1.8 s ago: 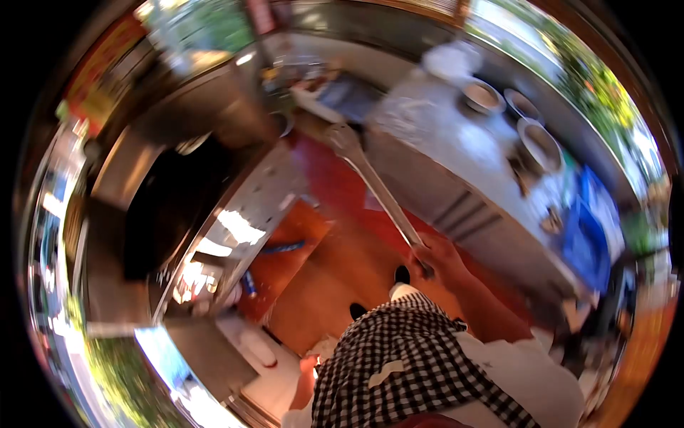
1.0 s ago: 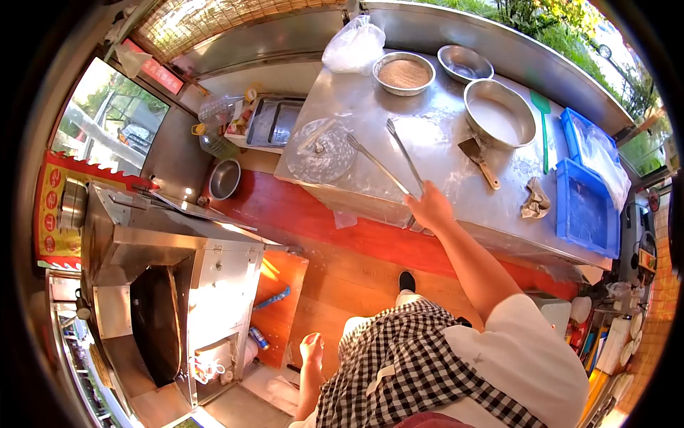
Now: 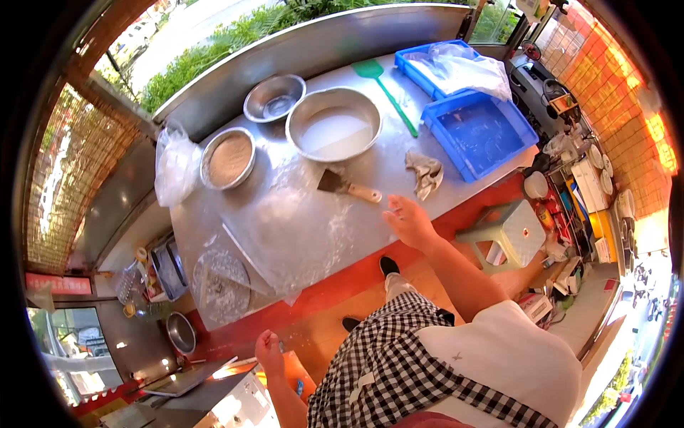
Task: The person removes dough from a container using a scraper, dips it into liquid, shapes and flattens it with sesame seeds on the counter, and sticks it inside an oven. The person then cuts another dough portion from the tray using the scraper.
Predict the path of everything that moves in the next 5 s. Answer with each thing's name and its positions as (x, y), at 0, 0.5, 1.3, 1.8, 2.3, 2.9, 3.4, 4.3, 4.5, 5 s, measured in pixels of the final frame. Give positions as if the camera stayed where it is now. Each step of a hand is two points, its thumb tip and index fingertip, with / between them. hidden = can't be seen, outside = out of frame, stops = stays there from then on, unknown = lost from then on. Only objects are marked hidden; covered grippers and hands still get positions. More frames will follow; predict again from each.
empty blue plastic tray: (480, 133) (483, 130) (510, 145) (538, 93) (489, 43) (460, 48) stops
blue plastic dough tray: (447, 71) (447, 71) (447, 71) (449, 64) (481, 104) (486, 110) (488, 103) stops
translucent plastic sheet: (468, 71) (468, 71) (468, 71) (468, 71) (468, 71) (468, 71) (506, 118) (511, 96) (513, 96) (507, 94)
left hand: (274, 335)/(270, 332) (322, 271)/(316, 266) (415, 152)/(411, 149) (437, 87)/(426, 88) (474, 131)/(467, 134) (480, 136)/(470, 139) (491, 117)/(485, 108) (472, 107)/(471, 99) (465, 106)/(464, 97) (461, 111)/(458, 102)
right hand: (386, 215)/(390, 199) (501, 153)/(509, 155) (528, 186)/(526, 191) (557, 129)/(557, 130) (517, 64)/(514, 70) (483, 70)/(483, 69) (506, 116)/(508, 105) (497, 112)/(492, 107) (471, 98)/(466, 93) (450, 88)/(450, 89)

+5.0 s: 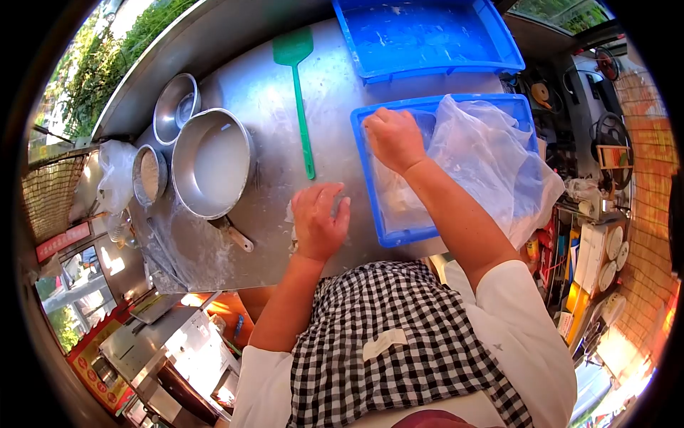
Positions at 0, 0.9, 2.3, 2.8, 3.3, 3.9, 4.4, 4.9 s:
translucent plastic sheet: (486, 166) (487, 166) (478, 167) (486, 154) (486, 153) (489, 157) (496, 149) (504, 159)
left hand: (344, 201)/(341, 187) (398, 180)/(389, 174) (407, 164)/(404, 172) (447, 161)/(443, 158) (451, 201)/(456, 188) (445, 207)/(452, 190) (486, 190)/(486, 155) (484, 189)/(488, 164)
right hand: (370, 129)/(370, 130) (437, 129)/(438, 131) (394, 213)/(403, 216) (507, 176)/(502, 179) (503, 174)/(497, 178) (539, 169)/(533, 173) (549, 171)/(546, 168) (511, 186)/(500, 178)

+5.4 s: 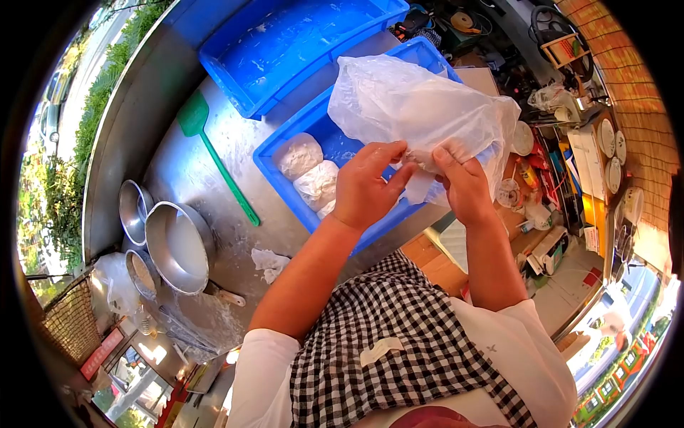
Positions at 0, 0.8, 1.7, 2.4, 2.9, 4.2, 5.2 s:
translucent plastic sheet: (425, 116) (422, 118) (424, 115) (428, 114) (431, 113) (454, 68) (412, 83)
left hand: (412, 171)/(404, 146) (414, 165)/(414, 153) (377, 207)/(379, 183) (363, 218)/(367, 189) (356, 219)/(350, 191) (392, 82)/(415, 74) (362, 134)/(333, 123)
right hand: (440, 147)/(422, 144) (440, 148)/(428, 151) (467, 141)/(458, 141) (473, 133)/(463, 136) (489, 113)/(484, 116) (502, 65)/(503, 61) (406, 120)/(404, 99)

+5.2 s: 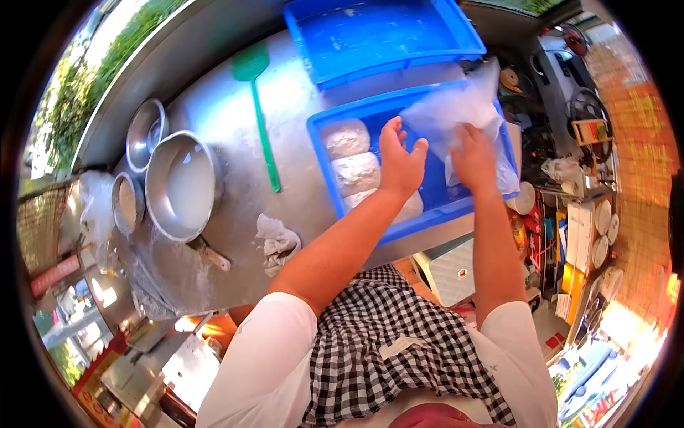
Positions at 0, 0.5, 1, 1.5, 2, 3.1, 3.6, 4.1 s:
translucent plastic sheet: (460, 116) (488, 125) (462, 117) (452, 131) stops
wooden-handled metal scraper: (210, 253) (210, 253) (201, 247) (190, 288) (167, 237) (292, 185) (426, 195) (406, 215)
left hand: (421, 140)/(398, 121) (245, 216)/(229, 204) (218, 261)/(202, 260) (195, 312)/(189, 296) (180, 300)/(172, 287) (203, 187)/(200, 186) (291, 176)/(290, 156) (372, 234)/(376, 214)
right hand: (456, 144)/(461, 126) (467, 128)/(469, 125) (343, 132)/(351, 118) (212, 258)/(215, 249) (170, 258)/(176, 255) (307, 212)/(310, 189) (447, 217)/(446, 198) (423, 226)/(422, 209)

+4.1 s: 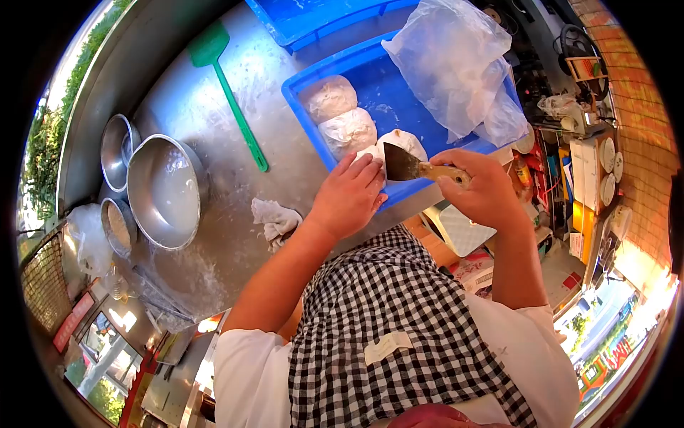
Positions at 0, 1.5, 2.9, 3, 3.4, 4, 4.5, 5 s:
wooden-handled metal scraper: (420, 169) (394, 154) (392, 164) (392, 167) (398, 174) (421, 171) (418, 172) (459, 128)
left hand: (382, 197)/(383, 173) (371, 190)/(371, 177) (372, 190)/(376, 173) (372, 189)/(376, 172) (372, 188)/(376, 174) (372, 188)/(376, 175) (373, 189)/(376, 174) (404, 195)/(388, 161)
right hand: (443, 180)/(438, 161) (408, 162)/(411, 151) (404, 166)/(407, 159) (405, 169)/(407, 162) (406, 176)/(408, 169) (445, 179)/(438, 165) (440, 177)/(430, 170) (479, 119)/(475, 117)

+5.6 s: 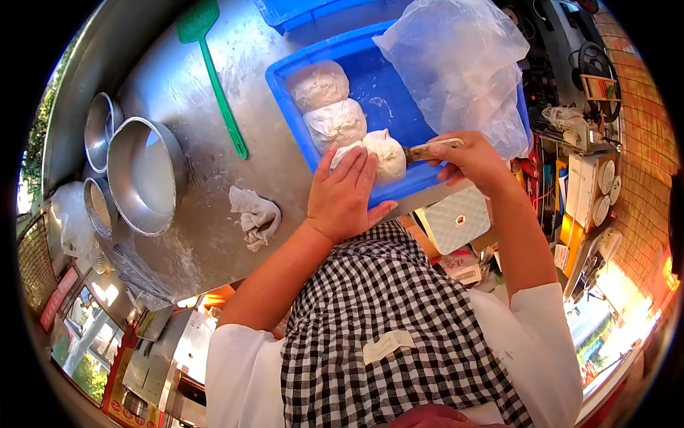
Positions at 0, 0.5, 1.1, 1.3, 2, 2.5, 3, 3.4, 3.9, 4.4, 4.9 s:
wooden-handled metal scraper: (419, 153) (438, 158) (199, 256) (166, 239) (166, 243) (199, 216) (180, 203) (143, 258) (134, 281) (137, 271) (136, 263)
white dough ball: (383, 157) (374, 138) (199, 199) (175, 212) (145, 175) (170, 165) (135, 206) (143, 250) (142, 260) (144, 262) (139, 272)
left hand: (391, 201)/(374, 160) (355, 166)/(336, 127) (164, 202)/(191, 163) (158, 215)/(165, 182) (152, 182)/(127, 171) (173, 172)/(162, 164) (128, 209)/(128, 187) (144, 249)/(131, 240) (148, 253)/(131, 246) (158, 259)/(140, 249) (148, 275)/(135, 271)
right hand: (436, 147)/(431, 148) (471, 169)/(460, 151) (264, 268)/(221, 267) (221, 262)/(192, 250) (197, 261)/(190, 239) (229, 235)/(230, 207) (202, 221)/(201, 191) (158, 277)/(155, 255) (147, 294)/(141, 276) (156, 276)/(142, 267) (146, 280)/(130, 268)

